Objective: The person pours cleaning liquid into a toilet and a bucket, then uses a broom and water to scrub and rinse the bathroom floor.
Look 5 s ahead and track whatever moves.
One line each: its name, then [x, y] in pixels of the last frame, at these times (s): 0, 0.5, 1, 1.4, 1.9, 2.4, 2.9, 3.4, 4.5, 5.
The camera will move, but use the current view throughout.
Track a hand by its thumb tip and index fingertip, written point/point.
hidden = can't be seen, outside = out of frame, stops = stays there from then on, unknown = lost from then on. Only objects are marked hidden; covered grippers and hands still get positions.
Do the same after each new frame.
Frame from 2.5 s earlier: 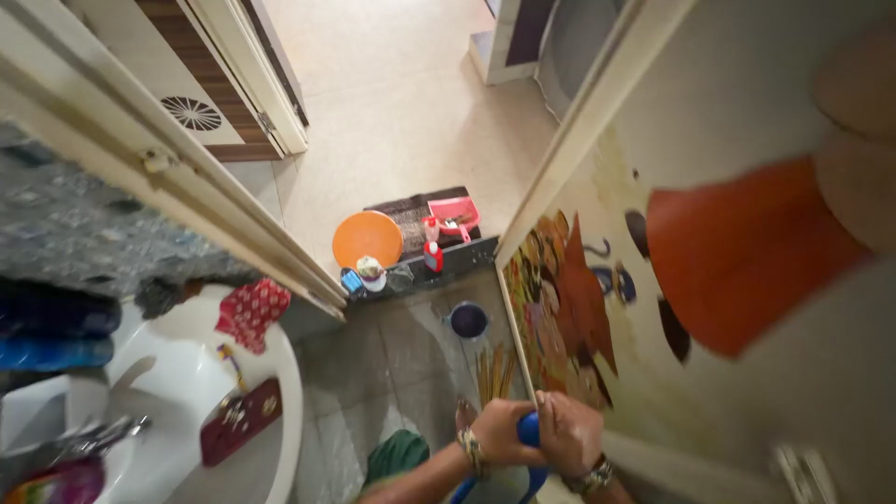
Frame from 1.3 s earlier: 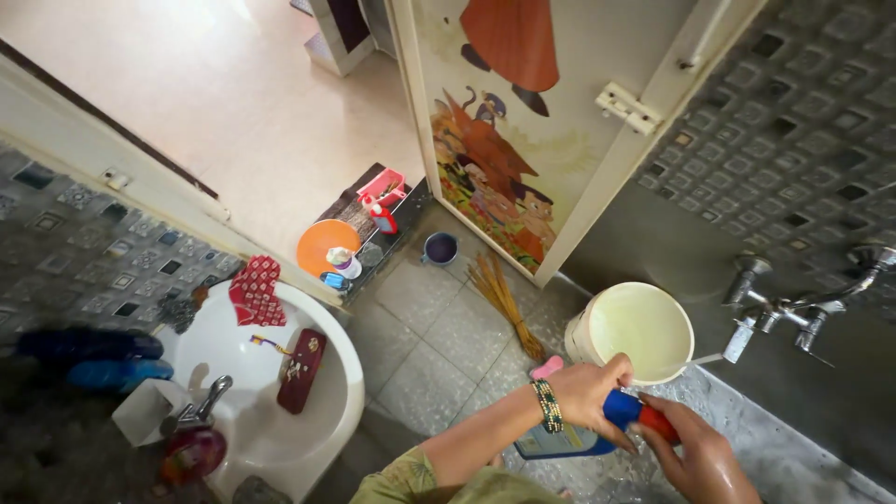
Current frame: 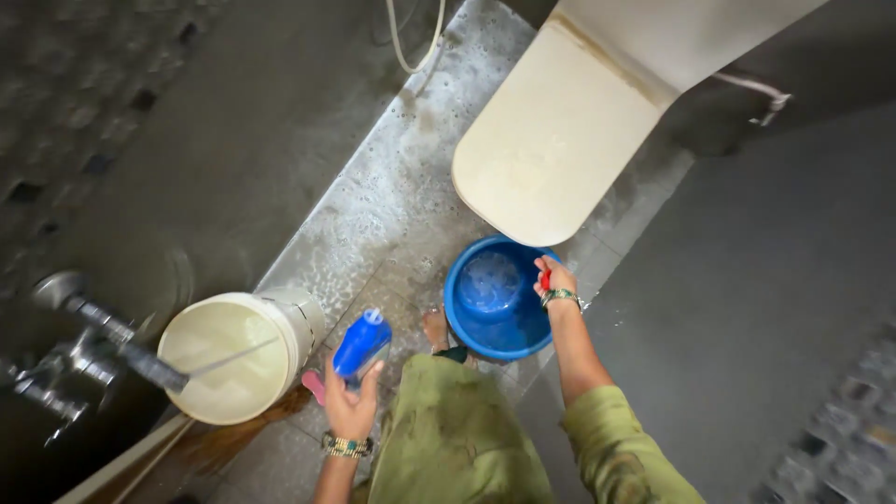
blue toilet cleaner bottle: [360, 346] [362, 311] [445, 256] [531, 254] [674, 259] [622, 294] [635, 275] [640, 285] [658, 228] [793, 149]
red bottle cap: [545, 279] [549, 258] [783, 48] outside hidden hidden hidden hidden hidden [412, 441]
cream toilet lid: [557, 137] [567, 128] outside outside outside stops
left hand: [378, 365]/[351, 345] [378, 326]/[352, 310] [466, 280]/[431, 259] [554, 269]/[516, 242] [680, 272]/[656, 222] [637, 304]/[597, 261] [655, 276]/[609, 246] [661, 282]/[621, 255] [659, 265]/[576, 269] [390, 411]/[390, 405]
right hand: [547, 255]/[541, 257] [562, 234]/[551, 243] outside/[805, 21] outside [633, 236]/[618, 226] outside outside outside [705, 271]/[717, 231] [778, 152]/[778, 133]

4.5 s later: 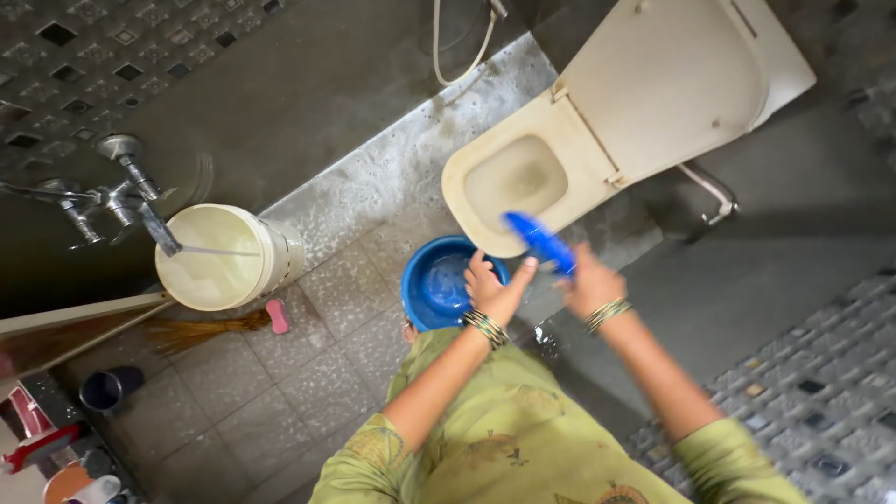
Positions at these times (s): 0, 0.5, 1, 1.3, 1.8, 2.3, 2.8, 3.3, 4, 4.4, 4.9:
blue toilet cleaner bottle: [543, 245] [638, 216] [634, 191] [615, 196] [616, 131] [568, 152] [680, 143] [579, 178] [588, 153] [574, 171] [566, 156]
red bottle cap: hidden [321, 350] [317, 330] [350, 336] [380, 339] [393, 329] [393, 346] [394, 331] [390, 340] [393, 332] [360, 350]
left hand: [525, 265]/[478, 256] [313, 321]/[315, 318] [307, 315]/[305, 307] [340, 318]/[337, 311] [369, 323]/[363, 317] [381, 314]/[374, 308] [381, 331]/[375, 326] [382, 318]/[375, 312] [379, 331]/[371, 324] [383, 328]/[374, 321] [350, 346]/[345, 338]
right hand: [563, 286]/[580, 260] [628, 215]/[633, 203] [621, 191]/[628, 179] [599, 197]/[603, 188] [604, 139]/[604, 127] [567, 161]/[564, 147] [661, 144]/[663, 133] [578, 187]/[575, 173] [586, 160]/[583, 149] [591, 183]/[587, 170] [582, 175]/[585, 152]

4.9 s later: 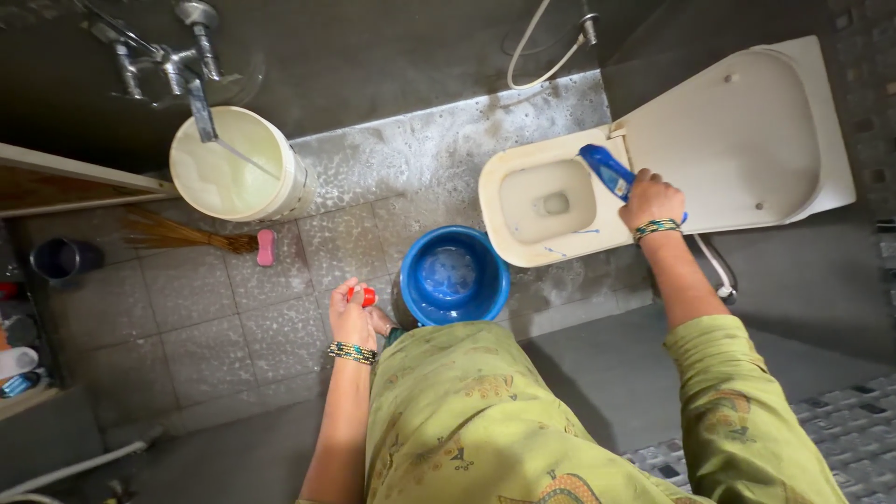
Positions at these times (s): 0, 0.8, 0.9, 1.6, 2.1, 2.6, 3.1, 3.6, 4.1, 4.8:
blue toilet cleaner bottle: [626, 182] [599, 190] [618, 186] [592, 229] [336, 272] [257, 316] [114, 284] [45, 292] outside outside
red bottle cap: [365, 297] [338, 290] [344, 289] [371, 258] [228, 262] [27, 312] outside outside outside outside
left hand: [358, 289]/[355, 280] [332, 279]/[330, 271] [338, 280]/[336, 272] [375, 266]/[368, 243] [236, 266]/[225, 242] [50, 325]/outside outside outside outside outside
right hand: [634, 204]/[645, 184] [612, 214]/[618, 199] [629, 210]/[640, 198] [586, 249]/[601, 236] [349, 291]/[342, 247] [245, 306]/[229, 280] [121, 280]/[92, 247] [40, 282]/[15, 261] outside outside

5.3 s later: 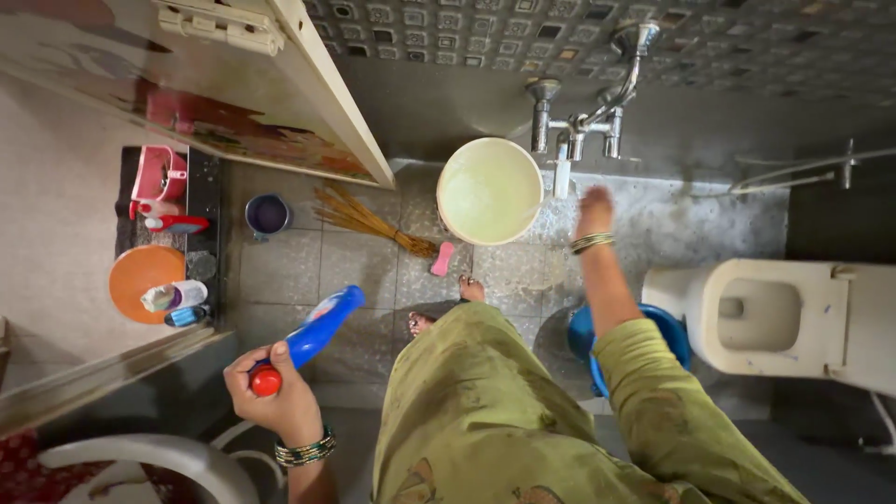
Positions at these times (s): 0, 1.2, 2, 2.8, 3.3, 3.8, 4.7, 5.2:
blue toilet cleaner bottle: [315, 333] [373, 284] [208, 217] [195, 293] [234, 351] [237, 400] stops
red bottle cap: [265, 379] [329, 321] [86, 231] [132, 310] [188, 368] [207, 417] [200, 404] [200, 404]
red bottle with white cap: [178, 224] [178, 224] [178, 224] [178, 224] [178, 224] [197, 249] [231, 292] [254, 416]
left hand: [279, 344]/[264, 353] [355, 360]/[311, 372] [198, 428]/[205, 411] [245, 331]/[225, 349] [225, 351]/[219, 363] [214, 420]/[225, 426] [234, 288]/[217, 318] [252, 396]/[252, 424]
right hand: [582, 183]/[576, 180] [392, 302]/[361, 272] [204, 235]/[176, 205] [193, 283]/[173, 297] [222, 326]/[200, 340] unknown

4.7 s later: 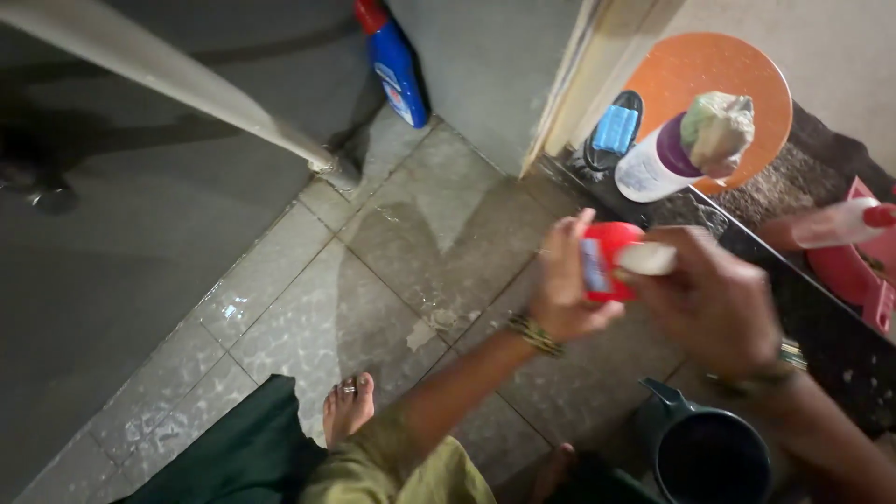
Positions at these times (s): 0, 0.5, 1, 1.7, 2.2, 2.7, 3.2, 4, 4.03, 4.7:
red bottle with white cap: [613, 260] [338, 104] [345, 122] [353, 142] [336, 126] stops
purple-lidded jar topped with a plastic bag: [679, 150] [679, 150] [679, 150] [679, 150] [679, 150] [699, 142] [519, 212] [396, 71] [396, 70] [387, 80]
left hand: [627, 302]/[589, 218] [377, 126]/[317, 92] [358, 75]/[319, 25] [349, 86]/[335, 70] [603, 233]/[575, 166] [706, 182]/[686, 93] [549, 226]/[507, 173] [411, 83]/[359, 58] [409, 81]/[358, 59] [555, 236]/[538, 201]
right hand: [633, 276]/[653, 238] [587, 299]/[586, 259] [598, 315]/[595, 278] [599, 325]/[594, 295] [647, 293]/[653, 268] [668, 296]/[675, 279] [620, 301]/[623, 284] [618, 328]/[615, 308] [620, 328]/[617, 308] [664, 254]/[694, 186]

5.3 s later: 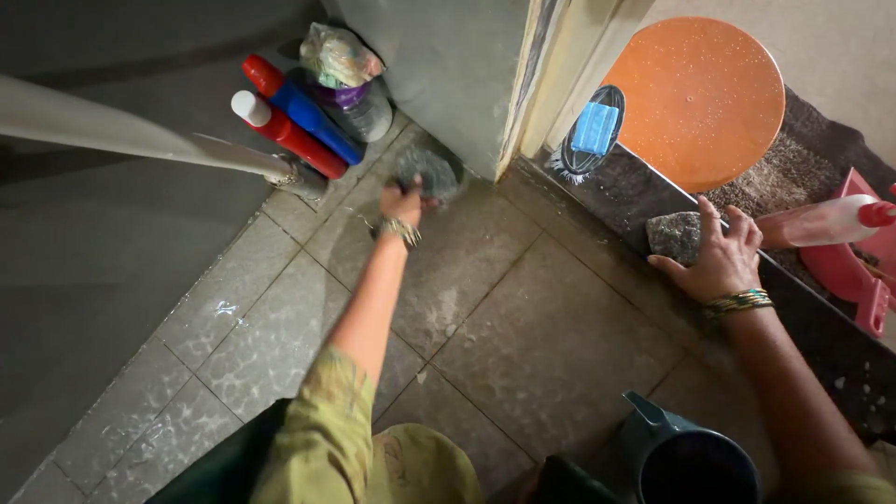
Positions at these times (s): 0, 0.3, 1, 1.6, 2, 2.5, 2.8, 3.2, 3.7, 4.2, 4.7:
grey speckled stone: [426, 174] [414, 142] [414, 145] hidden hidden hidden hidden hidden hidden hidden hidden
grey speckled stone: [678, 237] [678, 239] [526, 267] [410, 146] [411, 151] [411, 151] [411, 151] [411, 151] hidden hidden hidden
oval scrub brush with blue soap: [594, 130] [594, 130] [594, 130] [594, 130] [594, 130] [599, 129] [593, 133] [572, 225] [408, 145] [417, 144] [419, 149]
left hand: [423, 176]/[423, 178] [412, 145]/[395, 151] [523, 273]/[525, 259] [401, 159]/[393, 158] [401, 164]/[369, 156] [582, 165]/[561, 170] [570, 162]/[557, 175] [551, 259]/[538, 248] [433, 181]/[412, 184] [396, 186]/[383, 174] [377, 139]/[375, 135]
right hand: [650, 264]/[699, 200] [652, 267]/[698, 209] [524, 298]/[545, 222] [589, 307]/[605, 262] [608, 301]/[623, 260] [635, 282]/[648, 261] [681, 277]/[688, 267] [652, 281]/[655, 272] [634, 288]/[636, 278] [622, 306]/[620, 294] [618, 318]/[616, 305]

